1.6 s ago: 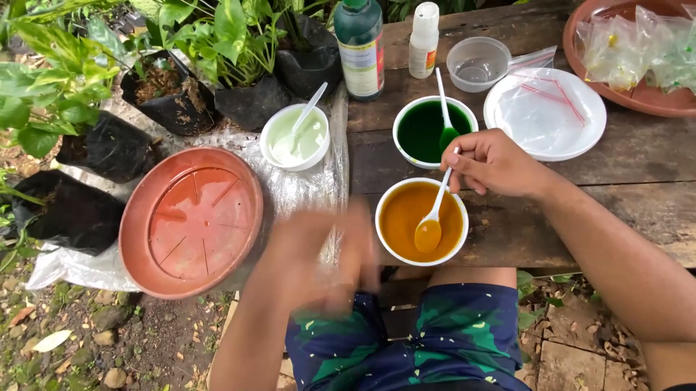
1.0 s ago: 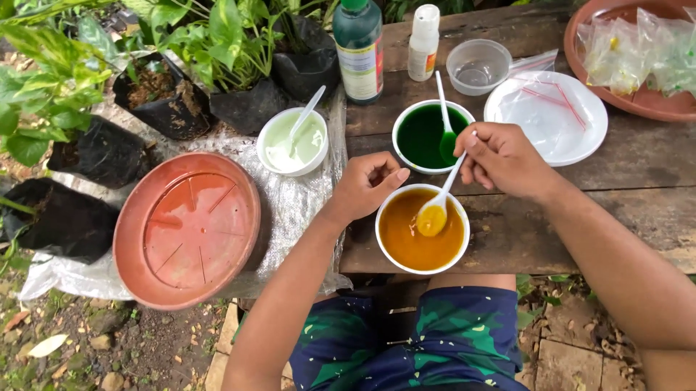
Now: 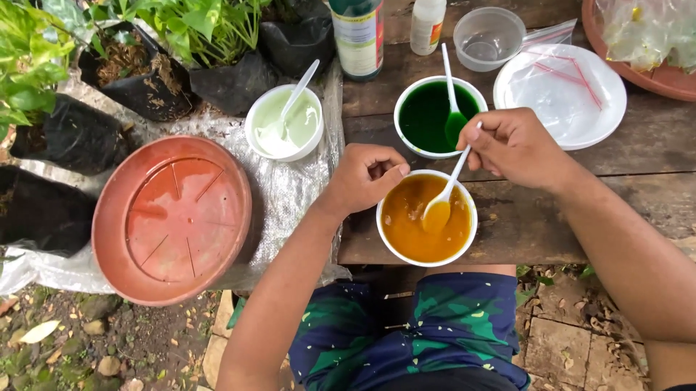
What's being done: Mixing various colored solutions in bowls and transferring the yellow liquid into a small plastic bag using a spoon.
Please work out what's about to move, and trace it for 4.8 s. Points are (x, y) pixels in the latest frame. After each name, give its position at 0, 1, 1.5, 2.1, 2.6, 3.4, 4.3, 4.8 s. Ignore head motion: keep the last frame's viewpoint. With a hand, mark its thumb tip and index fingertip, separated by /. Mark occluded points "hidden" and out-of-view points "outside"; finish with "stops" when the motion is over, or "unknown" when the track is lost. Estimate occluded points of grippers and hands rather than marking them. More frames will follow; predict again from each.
white plastic spoon: (454, 179) (434, 192) (453, 168) (430, 188) (457, 175) (443, 171) (443, 172) (440, 203)
right hand: (469, 125)/(461, 149) (446, 154)/(441, 164) (472, 118)/(462, 141) (448, 151)/(441, 160) (467, 123)/(462, 146) (466, 125)/(457, 145) (463, 126)/(456, 146) (448, 165)/(445, 172)

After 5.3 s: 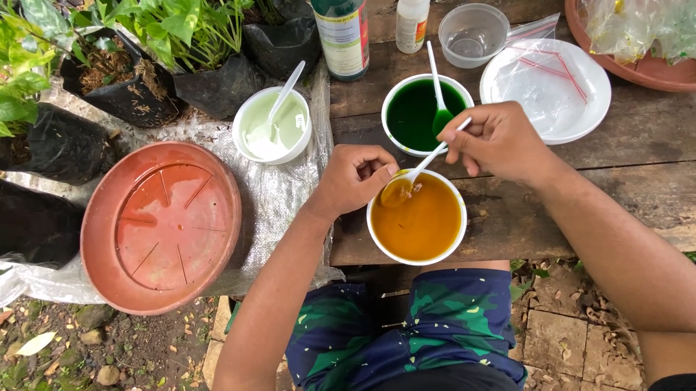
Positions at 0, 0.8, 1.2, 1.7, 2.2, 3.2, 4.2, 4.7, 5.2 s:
white plastic spoon: (422, 165) (421, 183) (420, 182) (440, 178) (419, 192) (416, 188) (421, 184) (445, 191) (429, 172)
left hand: (394, 166)/(400, 171) (390, 153)/(400, 154) (386, 144)/(375, 150) (384, 142)/(381, 162) (378, 139)/(373, 172) stops
right hand: (446, 138)/(441, 139) (442, 154)/(436, 160) (442, 161)/(434, 159) (455, 136)/(443, 150) (440, 161)/(426, 166) (438, 159)/(419, 160) (445, 153)/(425, 155) (452, 149)/(433, 153) (455, 138)/(435, 138)

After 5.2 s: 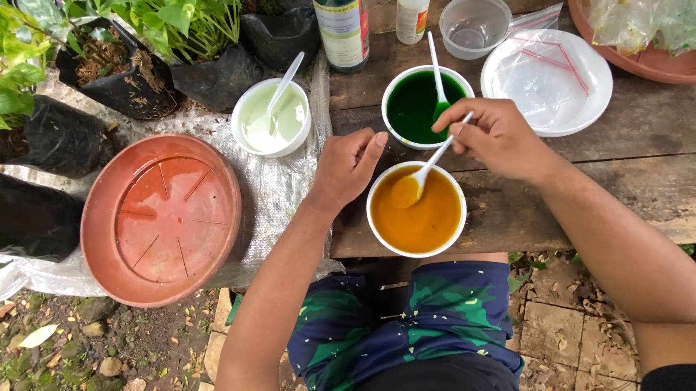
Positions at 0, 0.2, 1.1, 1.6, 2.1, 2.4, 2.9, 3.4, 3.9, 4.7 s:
white plastic spoon: (430, 164) (444, 172) (449, 175) (425, 167) (441, 190) (424, 172) (438, 188) (435, 164) (424, 185) (421, 183)
right hand: (456, 129)/(436, 129) (461, 130)/(440, 131) (465, 131)/(440, 134) (450, 135)/(430, 138) (452, 147)/(430, 150) (448, 141)/(428, 141) (452, 146)/(427, 149) (461, 128)/(438, 128) (443, 148)/(421, 150) (440, 149)/(421, 152)

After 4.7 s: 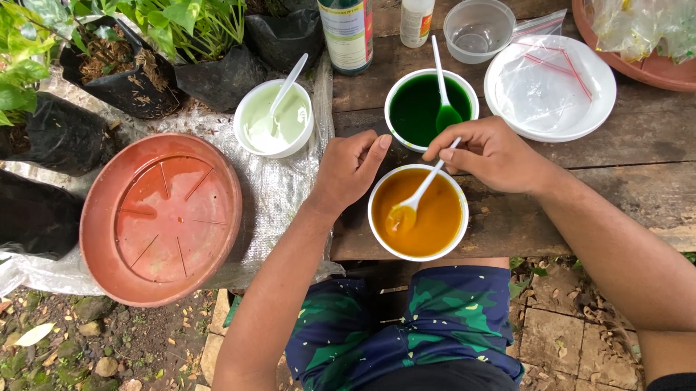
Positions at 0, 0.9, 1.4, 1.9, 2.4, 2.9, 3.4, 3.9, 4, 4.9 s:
white plastic spoon: (423, 187) (423, 175) (435, 191) (443, 173) (426, 178) (436, 191) (441, 171) (426, 171) (437, 164) (443, 183)
right hand: (442, 153)/(423, 156) (450, 142)/(429, 143) (451, 149)/(426, 150) (465, 132)/(443, 133) (450, 145)/(426, 145) (449, 150)/(426, 153) (467, 131)/(445, 134) (455, 135)/(434, 139) (464, 129)/(442, 133) (460, 140)/(437, 145)

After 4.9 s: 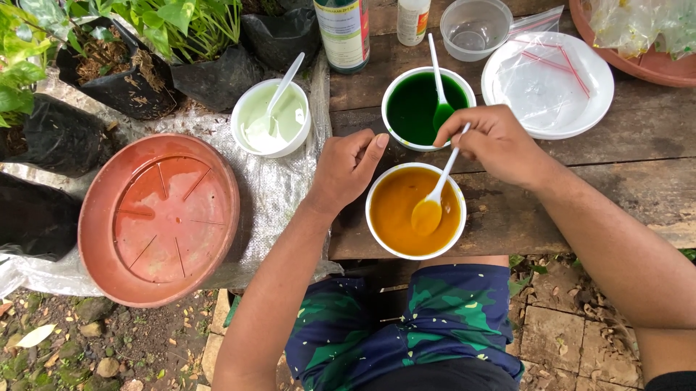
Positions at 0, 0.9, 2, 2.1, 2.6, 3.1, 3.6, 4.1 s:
white plastic spoon: (442, 181) (427, 190) (446, 180) (442, 186) (438, 170) (428, 174) (424, 192) (442, 183)
right hand: (458, 139)/(435, 143) (446, 150)/(423, 153) (464, 136)/(439, 140) (457, 143)/(433, 148) (463, 134)/(442, 137) (453, 137)/(434, 142) (439, 155)/(423, 162) (458, 142)/(437, 148)

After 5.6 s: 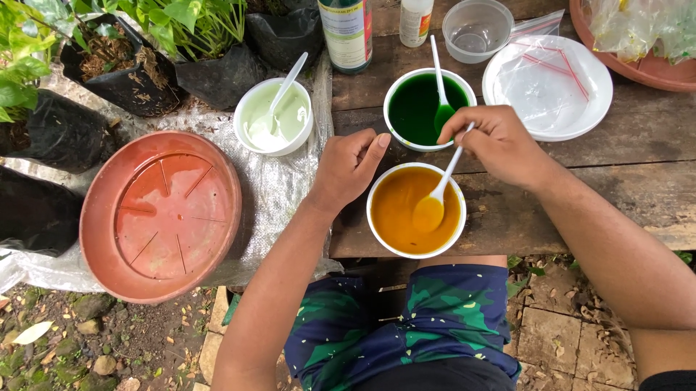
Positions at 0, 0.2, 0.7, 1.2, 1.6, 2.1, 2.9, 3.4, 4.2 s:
white plastic spoon: (444, 181) (433, 193) (441, 173) (422, 176) (439, 186) (431, 164) (432, 167) (422, 178) (423, 172)
right hand: (461, 134)/(439, 138) (445, 153)/(426, 158) (460, 129)/(440, 135) (448, 143)/(430, 148) (453, 143)/(434, 150) (459, 131)/(441, 133) (459, 131)/(439, 134) (447, 143)/(429, 147) (450, 135)/(430, 140)

